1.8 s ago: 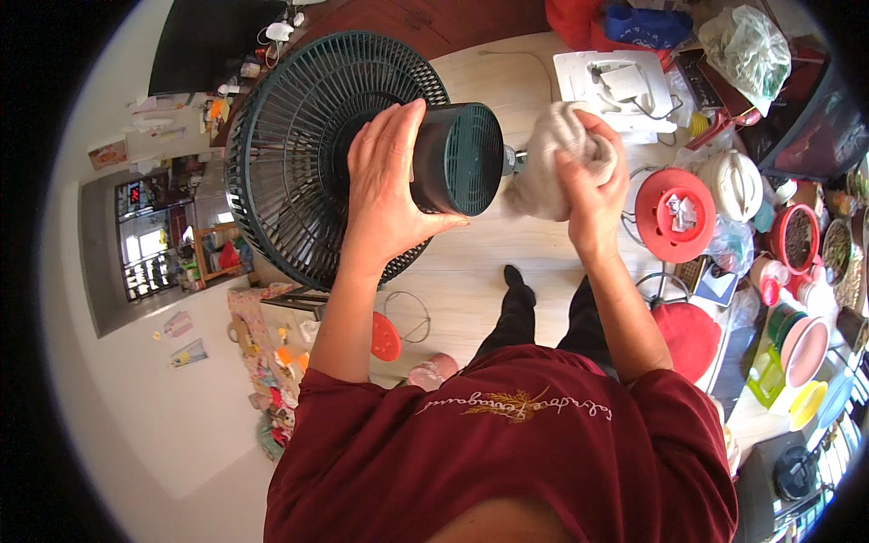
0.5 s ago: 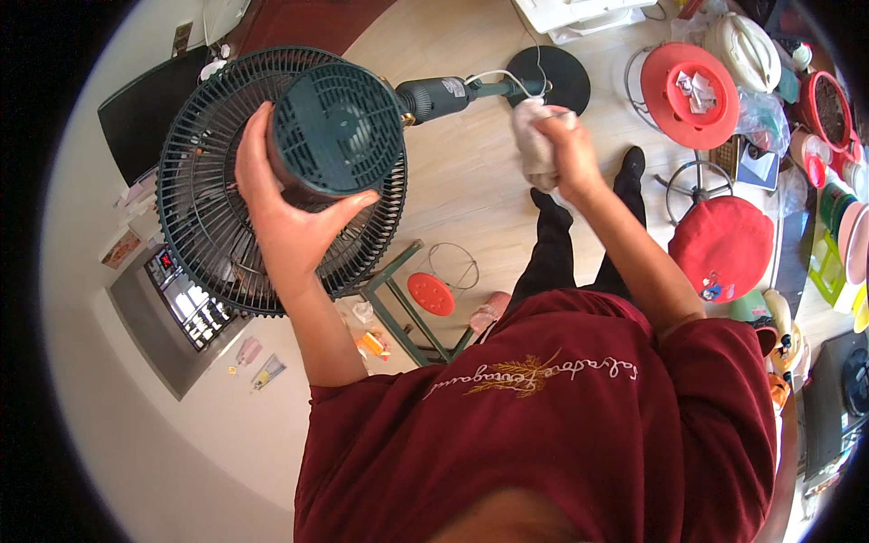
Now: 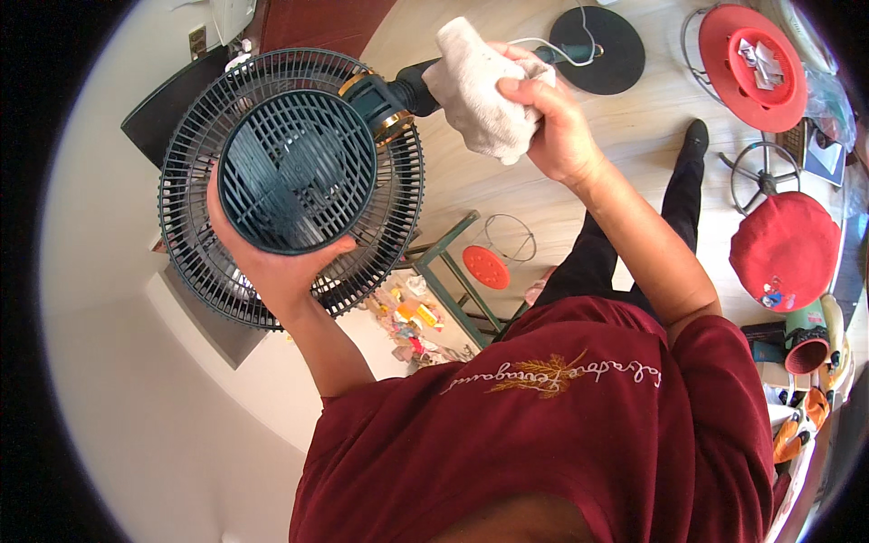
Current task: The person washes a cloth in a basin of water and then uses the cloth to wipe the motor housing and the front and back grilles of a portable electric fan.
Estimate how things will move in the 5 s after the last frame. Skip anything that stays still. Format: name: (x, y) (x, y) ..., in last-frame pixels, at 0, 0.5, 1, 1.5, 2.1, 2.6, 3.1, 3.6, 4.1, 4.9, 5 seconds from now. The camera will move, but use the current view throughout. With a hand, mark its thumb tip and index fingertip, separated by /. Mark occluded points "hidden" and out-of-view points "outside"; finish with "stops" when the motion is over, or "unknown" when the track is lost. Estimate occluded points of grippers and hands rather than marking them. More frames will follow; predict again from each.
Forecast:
beige cleaning cloth: (482, 92) (410, 68) (454, 95) (495, 74) (552, 104) (565, 62) (557, 65) (588, 163) (601, 168) (481, 277) (445, 302)
left hand: (361, 243)/(213, 173) (342, 256)/(211, 210) (310, 250)/(222, 224) (327, 274)/(251, 278) (513, 179)/(503, 155) (493, 93)/(468, 67) (515, 119)/(502, 103) (539, 143)/(563, 138) (555, 164)/(563, 165) (463, 244)/(500, 231) (409, 278)/(443, 265)
right hand: (510, 79)/(481, 50) (435, 101)/(414, 54) (449, 136)/(448, 103) (494, 81)/(490, 55) (554, 114)/(552, 89) (568, 78)/(578, 61) (562, 82)/(570, 65) (601, 158)/(581, 158) (640, 148)/(614, 145) (463, 322)/(468, 271) (442, 343)/(448, 282)

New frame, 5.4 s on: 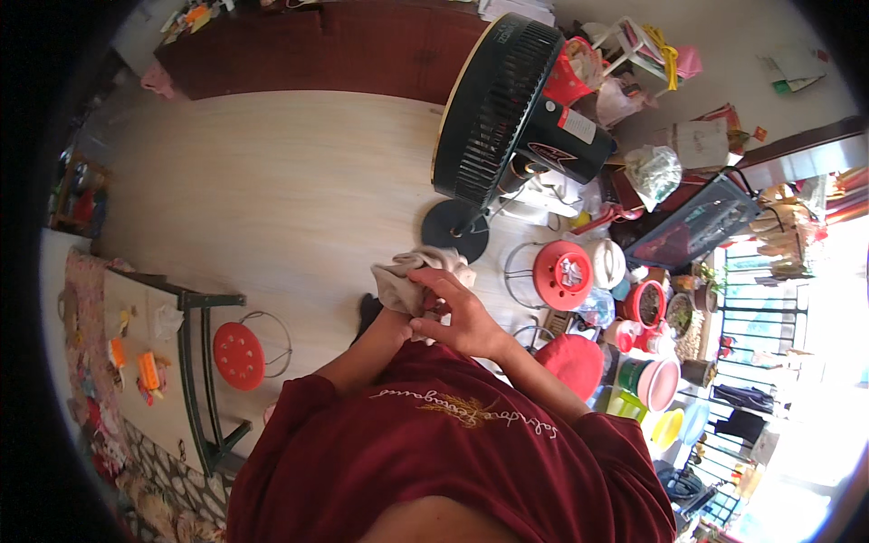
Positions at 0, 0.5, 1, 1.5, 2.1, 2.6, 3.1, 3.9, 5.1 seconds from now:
beige cleaning cloth: (415, 280) (355, 120) (478, 128) (503, 39) (540, 51) (520, 76) (520, 58) (555, 98) (528, 70)
left hand: (421, 260)/(440, 259) (385, 119)/(414, 113) (500, 149)/(532, 134) (568, 23)/(585, 16) (539, 68)/(554, 68) (509, 80)/(523, 83) (550, 45)/(555, 43) (560, 92)/(576, 95) (541, 77)/(574, 52)
right hand: (421, 319)/(416, 268) (517, 206)/(542, 193) (514, 181)/(535, 173) (501, 180)/(511, 182) (475, 155)/(514, 190) (479, 156)/(519, 197) (481, 183)/(520, 214) (483, 206)/(520, 237) (485, 172)/(521, 213)

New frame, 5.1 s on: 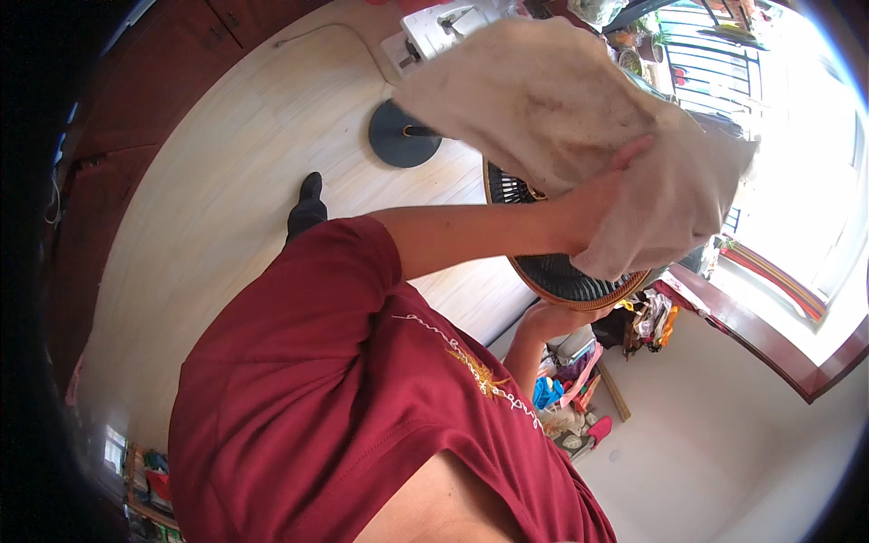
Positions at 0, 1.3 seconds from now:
beige cleaning cloth: (584, 136) (556, 108)
left hand: (646, 238)/(684, 208) (584, 170)/(586, 143)

